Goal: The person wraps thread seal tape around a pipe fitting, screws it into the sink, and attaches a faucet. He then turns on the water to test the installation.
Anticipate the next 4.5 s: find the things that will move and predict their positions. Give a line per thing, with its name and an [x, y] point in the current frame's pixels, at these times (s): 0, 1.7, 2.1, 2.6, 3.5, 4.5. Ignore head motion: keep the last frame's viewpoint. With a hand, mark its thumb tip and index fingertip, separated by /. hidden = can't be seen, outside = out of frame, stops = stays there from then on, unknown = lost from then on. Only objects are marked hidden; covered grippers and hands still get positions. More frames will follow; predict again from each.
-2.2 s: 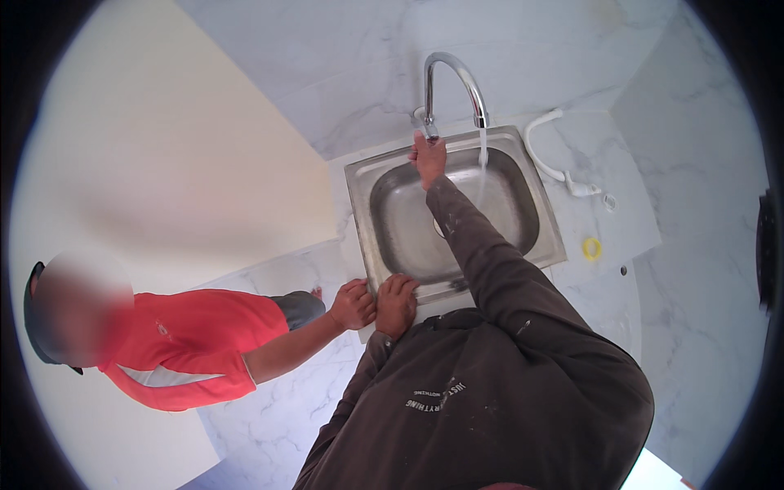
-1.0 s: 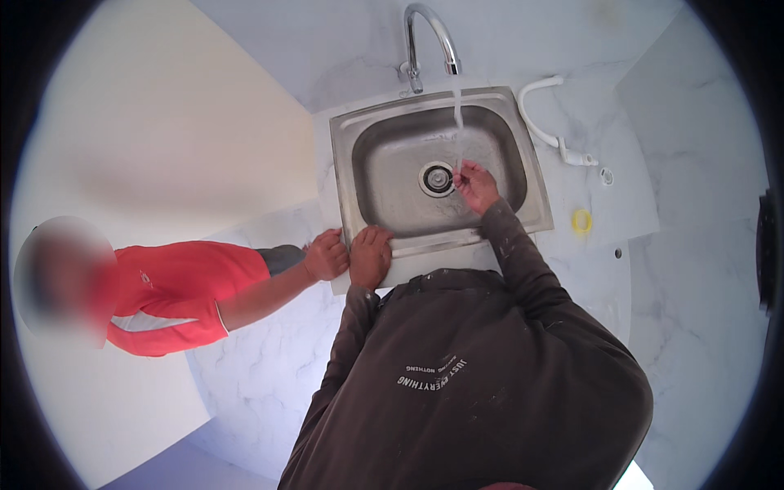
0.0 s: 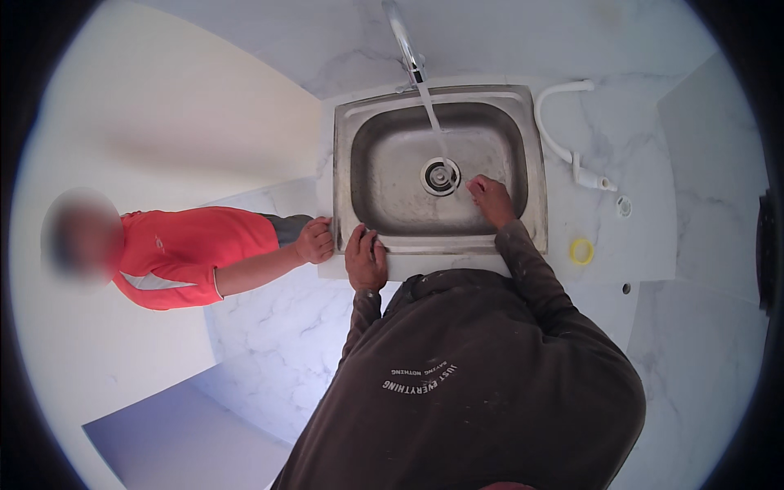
round metal sink strainer with black rim: [440, 176] [480, 154] stops
right hand: [471, 190]/[471, 189] [482, 158]/[484, 151] [480, 163]/[485, 158] stops

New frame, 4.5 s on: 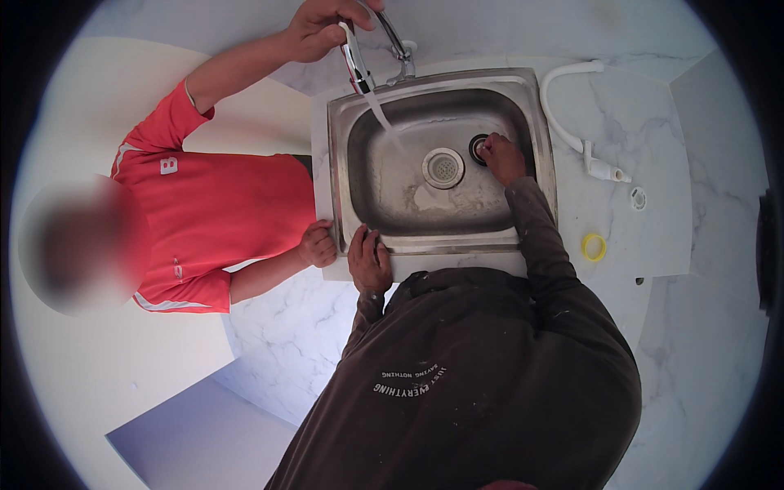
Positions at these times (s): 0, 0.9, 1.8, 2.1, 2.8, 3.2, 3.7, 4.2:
chrome gooseneck faucet: [374, 24] [374, 24] [361, 18] [363, 19] [353, 26] [353, 26] [353, 26] [364, 33]
right hand: [481, 151]/[489, 146] [471, 121]/[473, 112] [402, 63]/[402, 56] [399, 63]/[404, 53] [473, 158]/[470, 150] [488, 157]/[486, 148] [454, 128]/[454, 119] [388, 99]/[388, 89]

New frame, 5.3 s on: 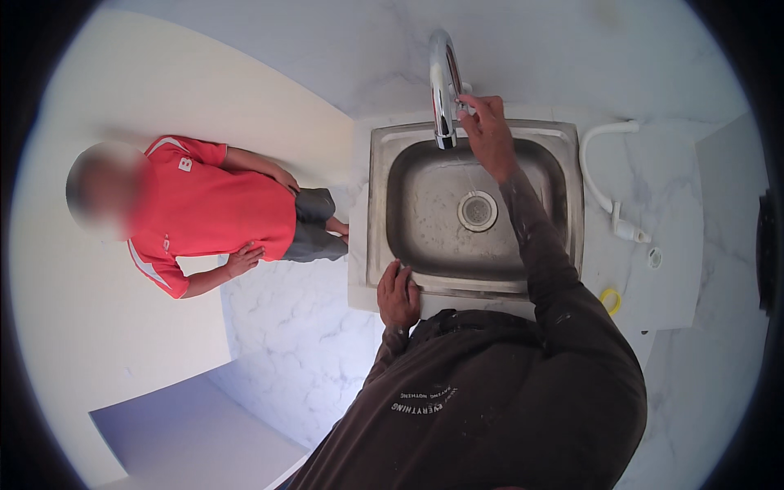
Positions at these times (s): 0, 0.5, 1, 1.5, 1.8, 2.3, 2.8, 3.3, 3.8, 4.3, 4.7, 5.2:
chrome gooseneck faucet: [441, 67] [439, 70] [445, 65] [460, 49] stops
white plastic faucet body: [627, 230] [627, 230] [627, 230] [627, 230] [627, 230] [670, 259] [664, 242] [507, 260] [483, 272] [492, 271] stops
white thread seal tape spool: [655, 257] [655, 257] [655, 257] [655, 257] [655, 257] [655, 257] [655, 257] [655, 257] [664, 252] [626, 302] [602, 317] [604, 307]
left hand: [412, 283]/[408, 269] [412, 281]/[409, 266] [417, 275]/[411, 260] [409, 274]/[405, 261] [409, 281]/[407, 268] [456, 270]/[461, 266] [559, 251]/[562, 247] [490, 222]/[510, 240] [470, 239]/[483, 249] [483, 235]/[493, 245] stops
right hand: [461, 112]/[462, 100] [448, 131]/[414, 127] [448, 120]/[433, 123] [483, 188]/[486, 174] [630, 240]/[629, 238] [662, 263]/[671, 261] [642, 241]/[648, 237] [637, 251]/[636, 245] [660, 262]/[673, 250] [630, 311]/[633, 306] [601, 321]/[610, 314] [619, 303]/[610, 307]

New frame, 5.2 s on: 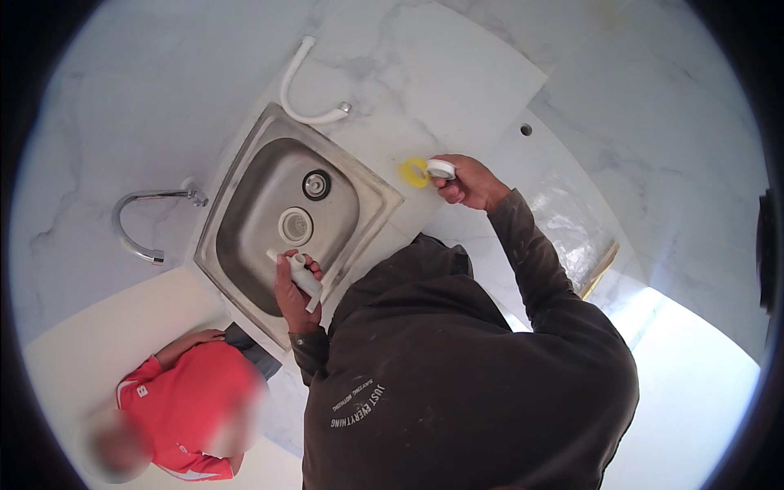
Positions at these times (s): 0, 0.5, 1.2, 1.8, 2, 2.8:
round metal sink strainer with black rim: [316, 185] [316, 185] [316, 185] [316, 185] [316, 185] [332, 183]
white plastic faucet body: [303, 277] [304, 275] [300, 275] [302, 272] [297, 256] [334, 361]
white thread seal tape spool: [441, 169] [458, 155] [489, 138] [487, 114] [492, 117] [492, 117]
yellow tape cover ring: [415, 171] [455, 126] [475, 122] [473, 122] [486, 127] [486, 127]
left hand: [278, 257]/[295, 252] [277, 259]/[295, 252] [275, 257]/[293, 251] [275, 260]/[291, 252] [269, 243]/[286, 235] [307, 375]/[311, 360]
right hand: [436, 158]/[432, 171] [449, 136]/[458, 144] [488, 128]/[489, 135] [474, 119]/[475, 106] [474, 96]/[477, 81] [336, 193]/[321, 182]

